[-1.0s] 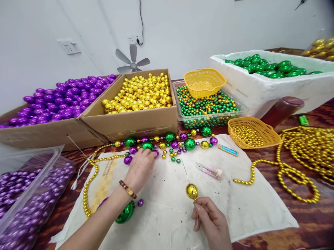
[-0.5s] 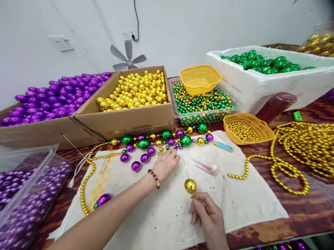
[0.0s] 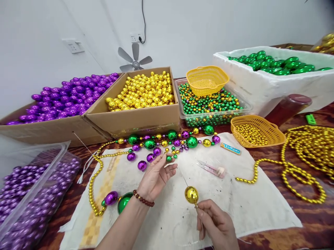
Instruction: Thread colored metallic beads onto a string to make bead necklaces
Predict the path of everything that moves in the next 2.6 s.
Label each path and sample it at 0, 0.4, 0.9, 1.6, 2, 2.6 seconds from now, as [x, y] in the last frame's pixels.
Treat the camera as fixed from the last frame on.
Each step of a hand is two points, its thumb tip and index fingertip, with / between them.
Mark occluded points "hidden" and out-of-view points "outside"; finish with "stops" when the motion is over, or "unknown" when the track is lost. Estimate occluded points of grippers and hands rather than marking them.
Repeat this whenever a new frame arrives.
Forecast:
large gold bead: [192, 194] [187, 200] [189, 202] [182, 194] [185, 197] [182, 200]
long needle with string: [185, 180] [179, 183] [180, 184] [171, 172] [174, 174] [171, 179]
small green bead: [169, 159] [166, 163] [167, 165] [177, 185] [180, 187] [177, 189]
large purple bead: [151, 158] [151, 158] [151, 158] [151, 157] [149, 155] [159, 159]
left hand: [168, 156]/[171, 155] [165, 158]/[171, 160] [166, 159]/[171, 162] [153, 158]/[151, 154] [152, 157]/[153, 152] [158, 157]/[161, 149]
right hand: [199, 208]/[196, 215] [195, 212]/[193, 222] [198, 213]/[196, 224] [191, 207]/[187, 211] [192, 206]/[190, 213] [193, 210]/[189, 219]

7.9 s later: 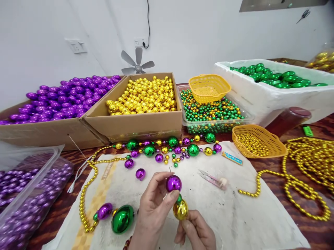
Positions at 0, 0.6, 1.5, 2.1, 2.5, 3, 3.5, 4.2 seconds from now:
large gold bead: [181, 210] [200, 208] [199, 205] [193, 208] [194, 208] [193, 207] [189, 198] [195, 216]
long needle with string: [171, 172] [188, 180] [182, 171] [174, 173] [174, 173] [179, 181] [188, 183] [233, 196]
small green bead: [178, 199] [198, 202] [194, 193] [187, 195] [187, 196] [186, 195] [188, 187] hidden
large purple bead: [174, 184] [192, 191] [187, 181] [180, 182] [180, 183] [179, 182] [188, 176] [213, 206]
small gold bead: hidden hidden [175, 161] [170, 166] [170, 166] [173, 168] [188, 165] hidden
left hand: [175, 189]/[172, 177] [181, 159]/[184, 158] [173, 160]/[177, 156] [167, 163]/[171, 160] [168, 163]/[174, 159] [171, 166]/[174, 156] [188, 163]/[190, 159] [227, 200]/[229, 204]
right hand: [186, 218]/[180, 225] [205, 214]/[199, 220] [208, 215]/[204, 227] [203, 217]/[200, 231] [204, 217]/[202, 231] [201, 216]/[200, 229] [191, 210]/[190, 220] [262, 187]/[258, 187]

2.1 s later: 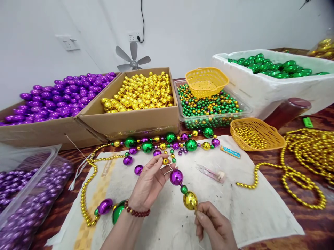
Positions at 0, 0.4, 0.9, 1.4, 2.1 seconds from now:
large gold bead: [190, 201] [190, 201] [189, 200] [185, 192] [191, 209]
long needle with string: [171, 168] [170, 168] [176, 176] [185, 177] [229, 188]
small green bead: [184, 189] [184, 190] [183, 189] [184, 181] hidden
large purple bead: [176, 177] [177, 178] [176, 177] [185, 170] [209, 199]
small gold bead: [165, 161] [166, 161] [169, 163] [184, 160] hidden
left hand: [163, 159]/[167, 155] [164, 159]/[169, 154] [166, 161]/[169, 152] [184, 158]/[186, 154] [222, 192]/[225, 196]
right hand: [199, 209]/[197, 222] [200, 209]/[198, 222] [197, 209]/[196, 221] [187, 203]/[187, 212] [257, 179]/[254, 179]

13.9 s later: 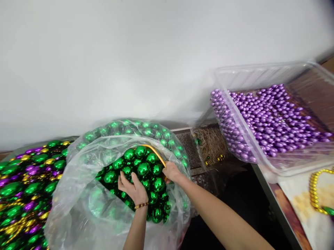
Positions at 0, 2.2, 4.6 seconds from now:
yellow plastic basket: [145, 164] [191, 187] hidden
right hand: [161, 171]/[163, 171] [280, 239]/outside unknown

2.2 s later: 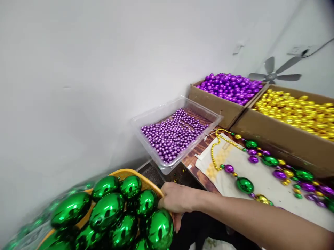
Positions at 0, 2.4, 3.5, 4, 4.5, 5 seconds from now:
yellow plastic basket: [107, 215] outside outside stops
large green bead: hidden hidden hidden outside [277, 152] [256, 142]
large purple bead: hidden hidden hidden hidden outside [268, 152]
right hand: [163, 209]/[164, 218] outside unknown

